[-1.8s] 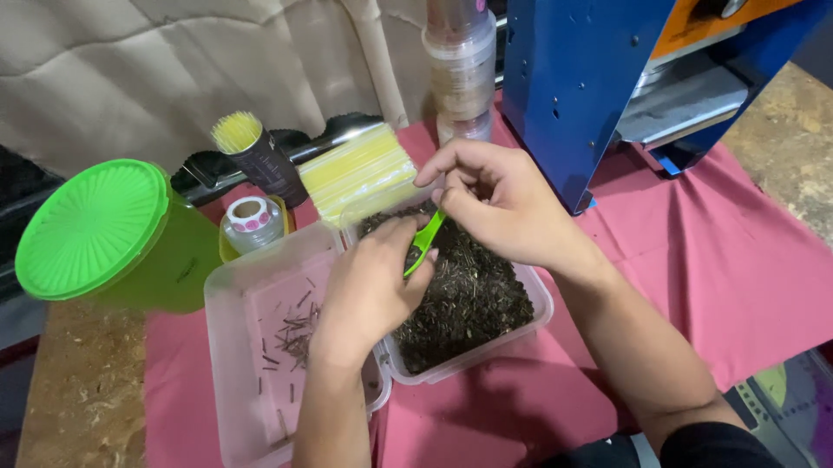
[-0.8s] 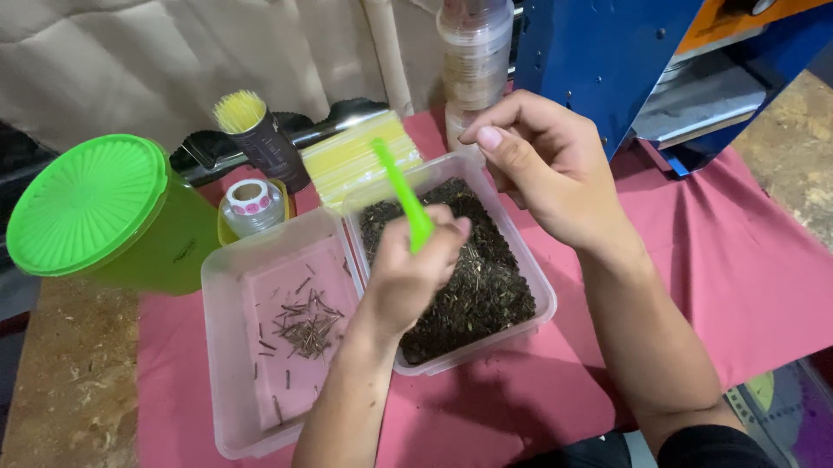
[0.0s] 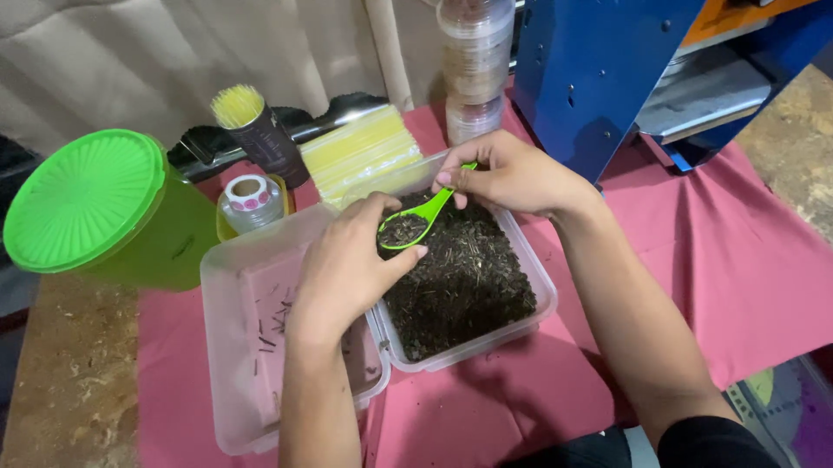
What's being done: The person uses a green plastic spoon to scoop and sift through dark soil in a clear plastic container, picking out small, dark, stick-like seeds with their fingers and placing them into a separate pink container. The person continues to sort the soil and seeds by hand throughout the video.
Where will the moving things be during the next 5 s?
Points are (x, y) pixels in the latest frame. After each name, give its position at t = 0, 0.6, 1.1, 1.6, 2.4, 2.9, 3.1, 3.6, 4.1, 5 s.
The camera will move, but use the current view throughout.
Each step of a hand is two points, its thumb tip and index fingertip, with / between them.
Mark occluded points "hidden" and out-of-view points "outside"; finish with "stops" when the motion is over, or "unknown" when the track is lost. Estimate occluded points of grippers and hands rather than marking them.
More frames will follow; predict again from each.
green plastic spoon: (422, 216) (414, 200) (388, 203) (361, 216) (350, 206) (364, 196) (365, 196) (384, 219) (389, 220) (359, 214)
left hand: (415, 253)/(399, 209) (412, 238)/(389, 202) (379, 234)/(361, 198) (371, 231)/(346, 210) (358, 220)/(333, 194) (363, 231)/(341, 169) (363, 238)/(346, 169) (380, 260)/(385, 200) (388, 255)/(392, 197) (347, 250)/(342, 191)
right hand: (441, 176)/(440, 193) (440, 159)/(435, 171) (446, 150)/(439, 147) (509, 123)/(499, 118) (493, 137)/(483, 132) (464, 160)/(458, 155) (454, 173)/(447, 164) (420, 212)/(408, 190) (389, 216)/(405, 219) (421, 207)/(408, 210)

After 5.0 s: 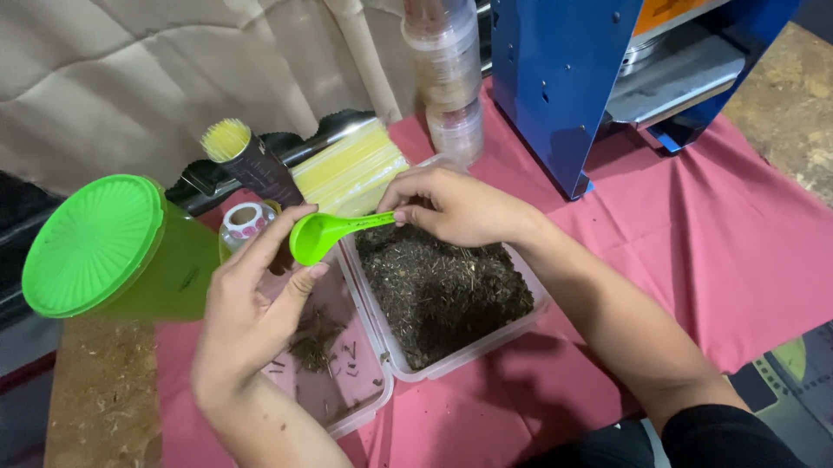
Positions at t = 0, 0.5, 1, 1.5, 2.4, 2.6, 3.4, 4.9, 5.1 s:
green plastic spoon: (332, 230) (318, 219) (296, 218) (303, 218) (348, 219) (359, 207) (357, 255) (417, 273) (408, 276)
left hand: (322, 266)/(312, 210) (316, 248)/(296, 201) (287, 244)/(266, 204) (301, 248)/(279, 204) (341, 261)/(324, 212) (333, 259)/(319, 218) (305, 264)/(298, 233) (418, 311)/(408, 264) (411, 304)/(397, 264)
right hand: (395, 216)/(382, 220) (378, 237)/(330, 223) (397, 216)/(361, 205) (391, 216)/(373, 205) (379, 194)/(372, 195) (382, 199)/(378, 190) (388, 261)/(407, 258) (462, 244)/(445, 241) (447, 254)/(431, 247)

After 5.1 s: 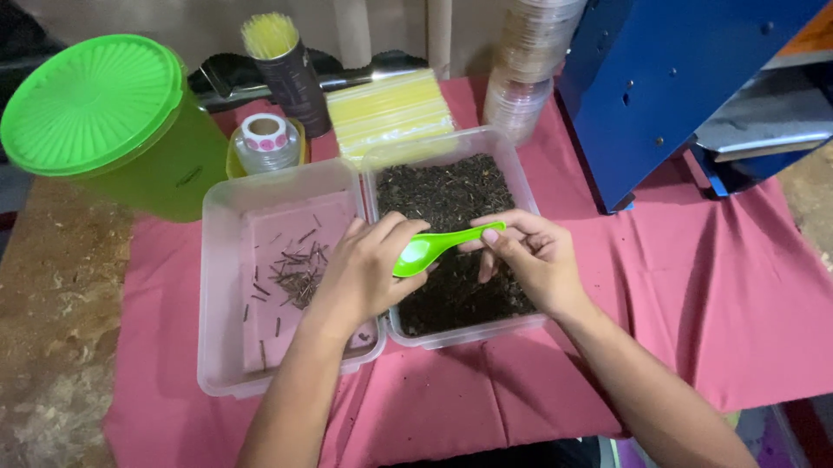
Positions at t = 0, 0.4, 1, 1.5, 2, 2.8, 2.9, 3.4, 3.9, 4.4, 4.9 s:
green plastic spoon: (437, 244) (416, 221) (413, 217) (396, 212) (399, 215) (403, 218) (404, 220) (406, 224) (434, 257) (443, 274) (444, 281)
left hand: (430, 273)/(428, 229) (403, 246)/(399, 216) (401, 249)/(392, 223) (396, 240)/(377, 223) (402, 244)/(382, 225) (405, 250)/(386, 228) (405, 252)/(388, 231) (409, 257)/(387, 235) (421, 291)/(410, 255) (423, 296)/(427, 280) (426, 298)/(423, 295)
right hand: (488, 233)/(473, 222) (440, 269)/(436, 255) (454, 270)/(461, 263) (441, 286)/(429, 297) (427, 267)/(415, 275) (436, 283)/(427, 279) (428, 303)/(412, 295) (424, 298)/(413, 290) (476, 234)/(467, 251) (466, 261)/(465, 277) (475, 288)/(469, 297)

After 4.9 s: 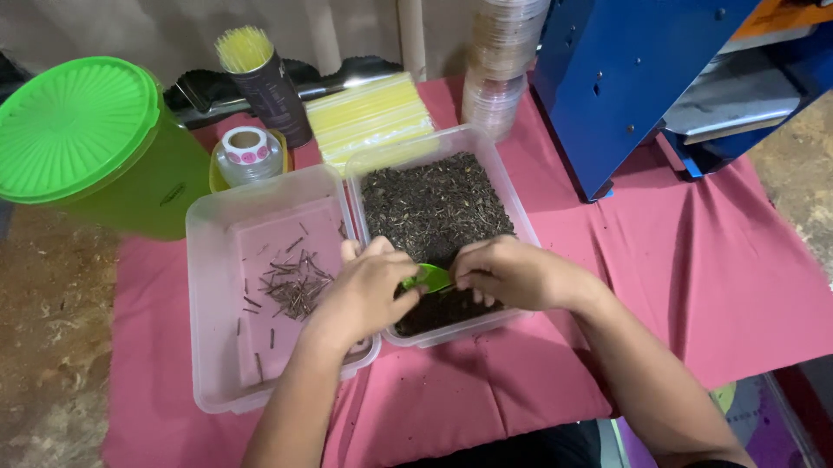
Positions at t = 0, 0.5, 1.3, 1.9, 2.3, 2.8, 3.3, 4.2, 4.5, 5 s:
green plastic spoon: (433, 277) (438, 250) (454, 239) (434, 278) (437, 280) (430, 278) (442, 263) (447, 281) (441, 282) (448, 285)
left hand: (417, 295)/(414, 293) (410, 281)/(405, 267) (394, 234)/(398, 219) (405, 264)/(407, 267) (403, 283)/(408, 279) (416, 298)/(412, 291) (427, 281)/(408, 273) (432, 291)/(406, 279) (410, 267)/(402, 270) (442, 295)/(429, 269)
right hand: (464, 281)/(460, 291) (462, 247)/(467, 258) (487, 201)/(477, 208) (463, 285)/(461, 290) (460, 281)/(462, 274) (454, 286)/(451, 289) (482, 214)/(470, 224) (478, 278)/(469, 279) (480, 291)/(479, 298) (485, 253)/(478, 259)

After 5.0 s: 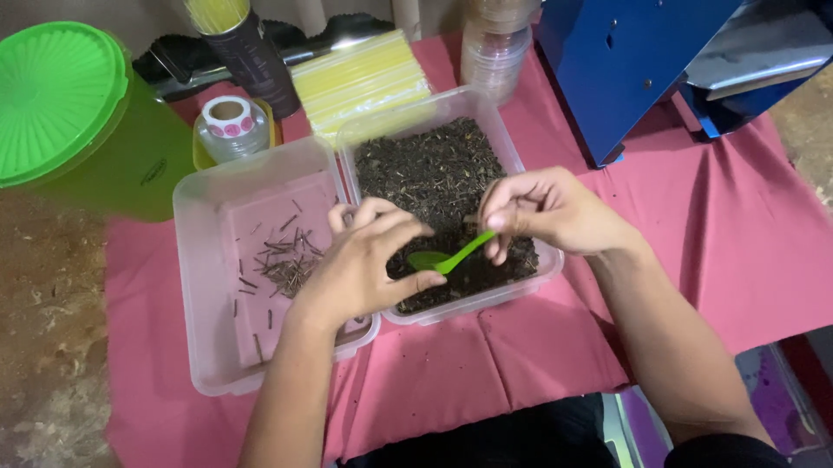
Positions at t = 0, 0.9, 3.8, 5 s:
green plastic spoon: (449, 260) (442, 249) (431, 237) (422, 240)
left hand: (444, 270)/(429, 243) (422, 270)/(412, 255) (496, 366)/(509, 368) (400, 202)/(398, 201)
right hand: (489, 224)/(481, 231) (481, 217)/(476, 216) (486, 251)/(492, 251) (489, 203)/(488, 200)

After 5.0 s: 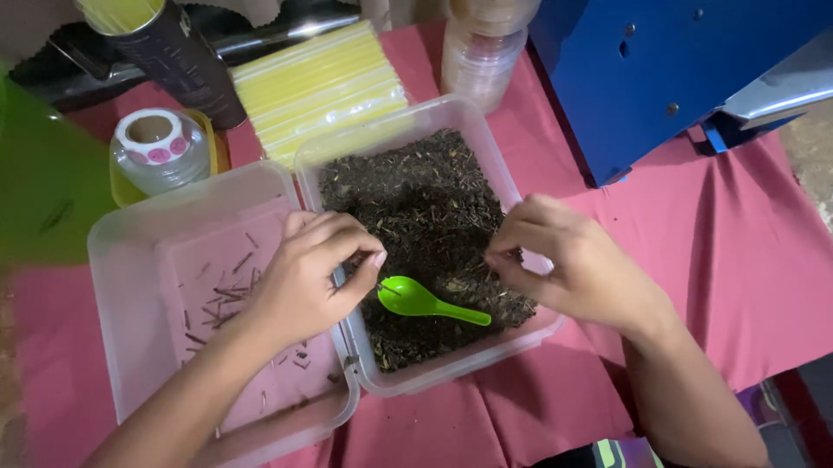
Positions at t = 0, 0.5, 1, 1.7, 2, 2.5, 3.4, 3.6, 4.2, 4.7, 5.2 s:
left hand: (382, 259)/(379, 257) (377, 240)/(377, 246) (374, 243)/(372, 252) (374, 252)/(368, 258) (374, 251)/(366, 259) (370, 232)/(367, 241) (374, 239)/(369, 245) (373, 238)/(367, 246) (370, 233)/(371, 242) (369, 233)/(370, 245) (365, 237)/(364, 246)
right hand: (493, 262)/(491, 258) (441, 248)/(437, 239) (420, 331)/(402, 306) (413, 329)/(407, 306) (409, 332)/(409, 309) (396, 327)/(379, 301) (466, 221)/(454, 209) (470, 228)/(463, 221) (446, 247)/(461, 244) (487, 220)/(489, 233) (484, 308)/(476, 314)

